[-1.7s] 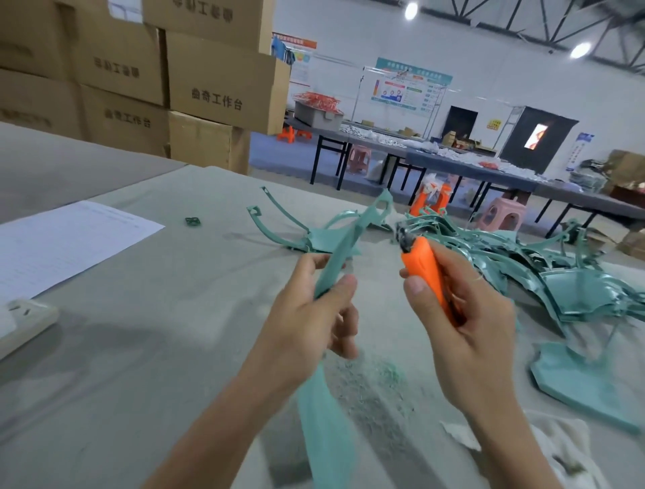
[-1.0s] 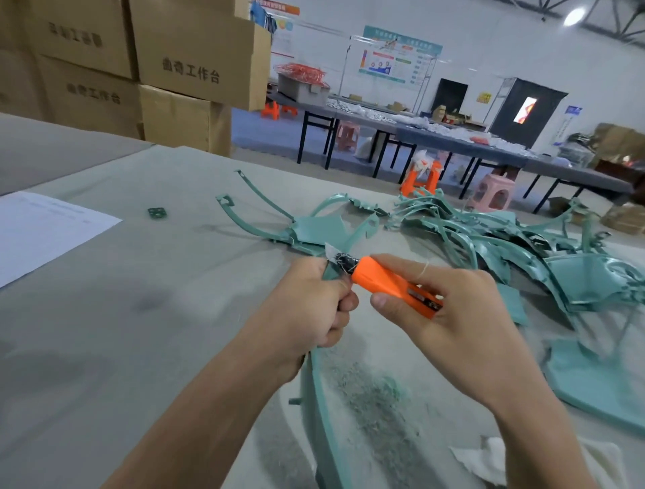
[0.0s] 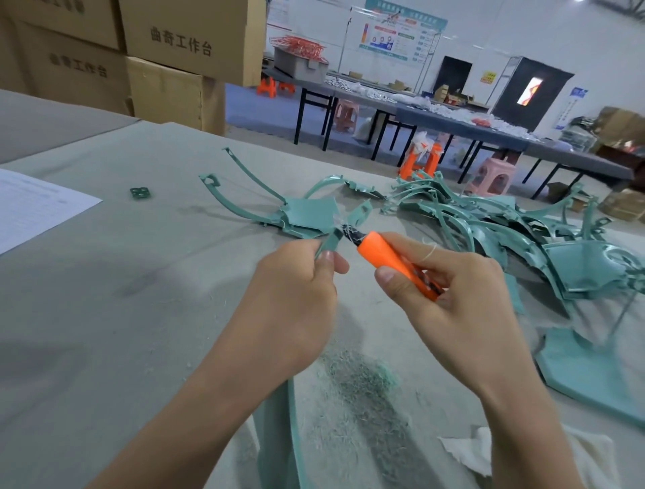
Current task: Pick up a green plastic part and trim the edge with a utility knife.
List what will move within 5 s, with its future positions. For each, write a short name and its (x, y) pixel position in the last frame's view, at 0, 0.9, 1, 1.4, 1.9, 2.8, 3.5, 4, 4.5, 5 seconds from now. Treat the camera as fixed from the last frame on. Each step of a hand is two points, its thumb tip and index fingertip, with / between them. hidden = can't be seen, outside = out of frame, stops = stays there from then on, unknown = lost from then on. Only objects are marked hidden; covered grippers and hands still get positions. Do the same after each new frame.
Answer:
green plastic part with long thin arm: (278, 401) (243, 429) (246, 449) (230, 460) (227, 458) (345, 274) (314, 272) (255, 386) (279, 381) (271, 421)
orange utility knife: (388, 260) (402, 245) (420, 242) (422, 240) (412, 241) (483, 262) (529, 244) (512, 244) (430, 262) (467, 259)
left hand: (323, 243)/(346, 266) (325, 235)/(338, 264) (335, 241)/(346, 268) (339, 242)/(344, 261) (335, 244)/(338, 265) (365, 254)/(371, 291) (368, 263)/(391, 284) (363, 261)/(393, 297) (359, 258)/(373, 290) (369, 261)/(379, 301)
right hand: (378, 271)/(374, 240) (392, 253)/(378, 227) (404, 248)/(399, 218) (407, 246)/(404, 216) (403, 247)/(400, 231) (444, 229)/(428, 246) (462, 230)/(457, 224) (456, 208)/(449, 227) (355, 243)/(376, 265) (420, 219)/(417, 258)

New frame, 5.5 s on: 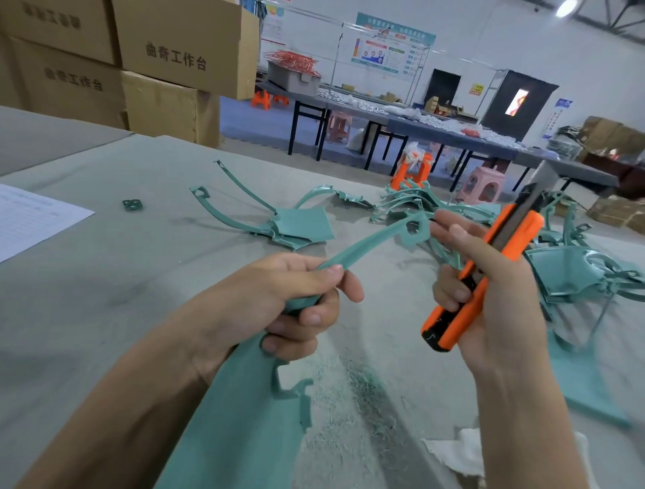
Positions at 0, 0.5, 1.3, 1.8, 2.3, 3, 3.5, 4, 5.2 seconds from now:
green plastic part with long thin arm: (252, 373) (245, 377) (284, 378) (314, 452) (328, 420) (292, 399) (286, 394) (334, 406) (335, 426)
orange utility knife: (489, 257) (467, 261) (472, 253) (483, 245) (428, 251) (433, 248) (412, 295) (436, 242) (400, 264)
left hand: (346, 273)/(355, 300) (343, 281)/(350, 308) (348, 292)/(335, 312) (382, 279)/(405, 228) (370, 267)/(400, 273) (348, 258)/(378, 260) (334, 247)/(363, 250) (357, 269)/(380, 287) (326, 214)/(311, 222)
right hand: (441, 234)/(434, 220) (415, 252)/(408, 219) (407, 248)/(417, 222) (391, 227)/(413, 206) (402, 248)/(406, 247) (414, 254)/(403, 253) (401, 232)/(365, 270) (397, 236)/(399, 237) (314, 257)/(337, 291)

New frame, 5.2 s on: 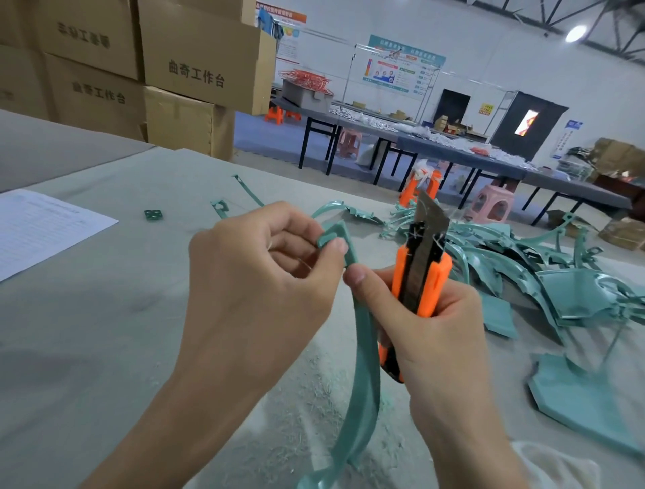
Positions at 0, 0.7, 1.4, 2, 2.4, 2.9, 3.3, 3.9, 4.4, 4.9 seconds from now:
green plastic part with long thin arm: (353, 436) (355, 434) (375, 415) (328, 373) (318, 379) (290, 381) (298, 380) stops
orange utility knife: (415, 284) (417, 282) (426, 281) (444, 270) (451, 268) (441, 279) (429, 255) (417, 285) (433, 290) (429, 289)
left hand: (348, 236)/(334, 243) (332, 237)/(333, 239) (333, 233)/(342, 221) (337, 229)/(359, 247) (385, 252)/(407, 285) (387, 265)/(405, 305) (386, 257)/(403, 294) stops
right hand: (336, 275)/(354, 307) (339, 272)/(348, 300) (361, 274)/(357, 300) (452, 230)/(394, 251) (428, 260)/(421, 239) (449, 262)/(417, 309) (451, 244)/(406, 282) (439, 242)/(380, 288) (465, 234)/(388, 285) (447, 235)/(385, 289)

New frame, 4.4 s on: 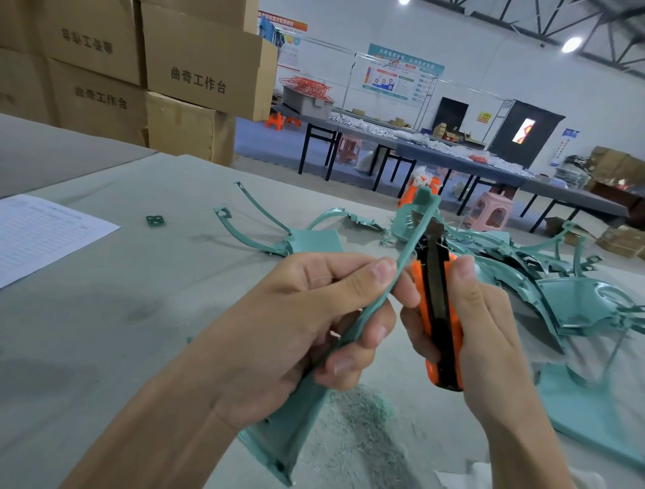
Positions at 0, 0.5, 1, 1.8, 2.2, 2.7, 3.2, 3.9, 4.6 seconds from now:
green plastic part with long thin arm: (304, 398) (305, 395) (304, 387) (300, 394) (292, 378) (284, 414) (191, 391) (142, 383) (251, 405)
orange utility knife: (438, 302) (434, 300) (425, 266) (414, 269) (424, 280) (454, 294) (438, 289) (431, 290) (437, 291)
left hand: (397, 265)/(414, 308) (396, 269)/(411, 309) (396, 265)/(395, 294) (379, 259)/(389, 294) (366, 252)/(375, 283) (379, 323)/(375, 349) (364, 280)/(371, 280) (349, 284)/(347, 299) (347, 276)/(347, 284)
right hand: (469, 248)/(393, 297) (452, 248)/(390, 300) (426, 258)/(392, 274) (420, 262)/(388, 288) (411, 270)/(397, 267) (399, 277)/(401, 281) (388, 273)/(379, 298) (375, 278)/(368, 304) (376, 274)/(368, 304)

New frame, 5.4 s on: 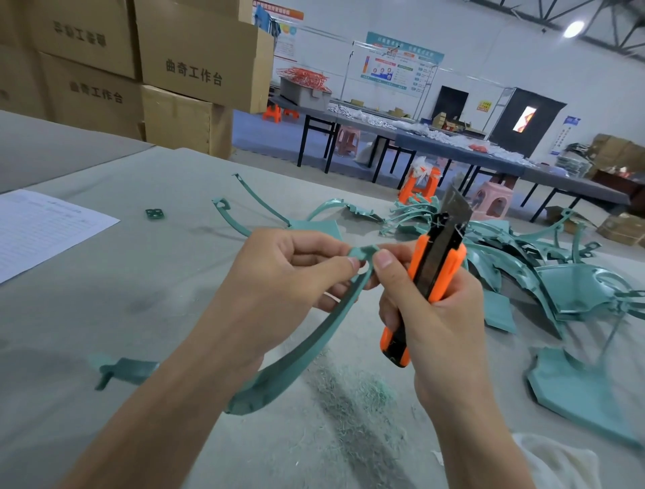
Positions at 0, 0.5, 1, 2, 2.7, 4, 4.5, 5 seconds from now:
green plastic part with long thin arm: (264, 388) (344, 393) (345, 384) (346, 367) (323, 348) (348, 378) (333, 343) (309, 260)
orange utility knife: (429, 274) (495, 268) (490, 265) (480, 259) (405, 291) (477, 274) (438, 298) (409, 264)
right hand: (376, 252)/(373, 268) (454, 231)/(447, 242) unknown

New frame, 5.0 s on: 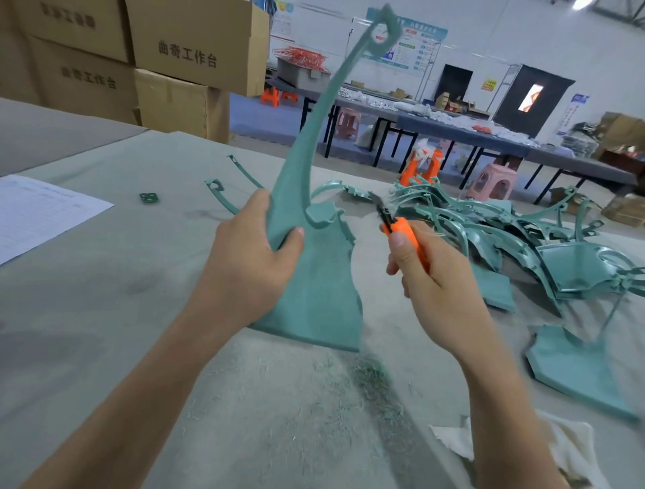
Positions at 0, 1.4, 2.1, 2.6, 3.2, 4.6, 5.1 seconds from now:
green plastic part with long thin arm: (302, 237) (321, 230) (333, 271) (330, 278) (318, 266) (313, 250) (307, 250)
orange utility knife: (405, 239) (400, 242) (437, 261) (421, 254) (457, 251) (466, 248) (418, 274)
left hand: (295, 224)/(278, 227) (320, 212)/(293, 215) (341, 252)/(337, 235) (336, 258)/(347, 237) (321, 250)/(336, 234) (310, 233)/(330, 228) (302, 232)/(333, 225)
right hand: (395, 232)/(385, 249) (375, 241)/(387, 202) (380, 257)/(373, 251) (378, 247)/(380, 260) (422, 218)/(424, 256) (395, 238)/(406, 248) (413, 222)/(386, 286)

